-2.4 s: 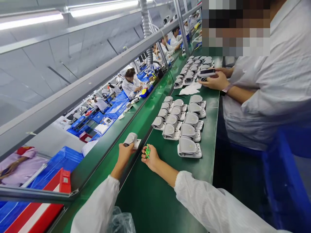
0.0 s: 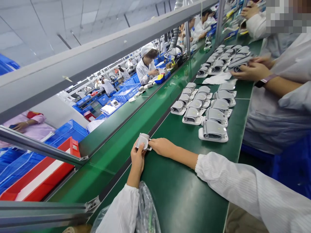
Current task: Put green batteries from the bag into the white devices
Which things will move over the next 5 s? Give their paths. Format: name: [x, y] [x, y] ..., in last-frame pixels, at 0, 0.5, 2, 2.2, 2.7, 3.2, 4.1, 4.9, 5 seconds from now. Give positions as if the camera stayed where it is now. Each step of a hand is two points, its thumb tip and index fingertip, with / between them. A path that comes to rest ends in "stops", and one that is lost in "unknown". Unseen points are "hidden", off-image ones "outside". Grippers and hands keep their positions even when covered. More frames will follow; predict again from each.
white device with grey cuff: [192, 116] [192, 116] [192, 116] [192, 116] [192, 116] [192, 116] [181, 128] [135, 144] [134, 144]
handful of green batteries: [150, 142] [158, 138] [149, 143] [150, 144] [151, 143] [151, 141] hidden [153, 146] [154, 148]
left hand: [143, 142]/[141, 138] [138, 142]/[138, 140] [140, 142]/[140, 139] [142, 142]/[140, 139] [143, 141]/[140, 138] [140, 142]/[139, 139] [146, 143]/[141, 140] [137, 144]/[137, 139] [135, 146]/[136, 139]
right hand: [152, 146]/[152, 149] [158, 139]/[156, 132] [146, 149]/[145, 146] [147, 147]/[146, 144] [150, 141]/[153, 134] [147, 147]/[152, 147] [185, 132]/[183, 124] [149, 143]/[145, 140] [151, 148]/[147, 144]

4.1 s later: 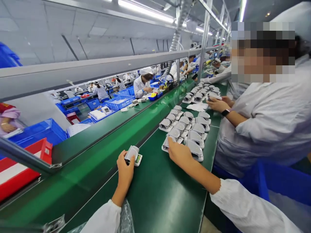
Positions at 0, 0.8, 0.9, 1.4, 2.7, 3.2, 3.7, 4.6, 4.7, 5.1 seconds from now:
white device with grey cuff: [168, 144] [122, 154] [121, 153] [115, 157] [122, 155] [123, 158] [122, 157] [120, 155] stops
handful of green batteries: hidden [141, 157] [141, 160] [132, 169] [136, 153] [132, 154] [123, 163] [127, 161] [128, 160] [127, 158]
left hand: [133, 154]/[128, 151] [125, 154]/[126, 149] [122, 155]/[124, 149] [116, 154]/[119, 152] [124, 154]/[130, 152] [123, 157]/[126, 160] unknown
right hand: [171, 148]/[170, 140] [137, 154]/[134, 150] [139, 159]/[135, 154] [126, 166]/[126, 163] [135, 152]/[133, 156] [130, 155]/[131, 156] [127, 164]/[123, 161] [128, 165]/[125, 160] [129, 164]/[124, 159] [130, 160]/[126, 160]

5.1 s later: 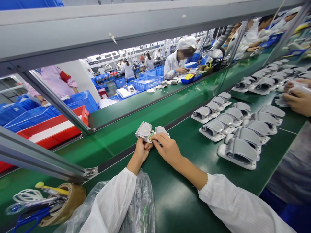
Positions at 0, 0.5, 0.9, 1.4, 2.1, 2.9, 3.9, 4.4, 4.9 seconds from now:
white device with grey cuff: [145, 131] [145, 131] [145, 131] [146, 130] [146, 131] [148, 131] [149, 130] [151, 133] [155, 125]
handful of green batteries: [151, 137] [150, 138] [151, 139] [151, 137] [152, 137] [154, 138] [154, 137] [158, 137] [159, 132]
left hand: [147, 131]/[149, 137] [147, 133]/[148, 135] [147, 133]/[147, 136] [148, 133]/[149, 135] [148, 131]/[147, 138] [148, 131]/[149, 137] [150, 131]/[152, 136] [153, 133]/[157, 134] [155, 124]/[159, 127]
right hand: [154, 140]/[150, 139] [151, 142]/[147, 139] [149, 141]/[148, 138] [150, 140]/[150, 137] [150, 139]/[152, 132] [152, 138]/[153, 137] [153, 138]/[153, 136] [153, 141]/[157, 129] unknown

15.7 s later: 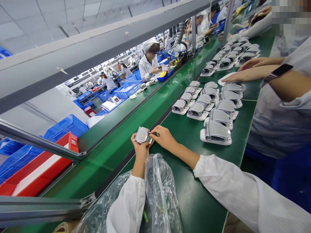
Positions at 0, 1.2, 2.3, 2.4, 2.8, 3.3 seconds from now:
right hand: [150, 135]/[150, 135] [150, 134]/[153, 127] [149, 134]/[153, 132] [149, 135]/[152, 133] [148, 138]/[148, 136] [149, 140]/[149, 138]

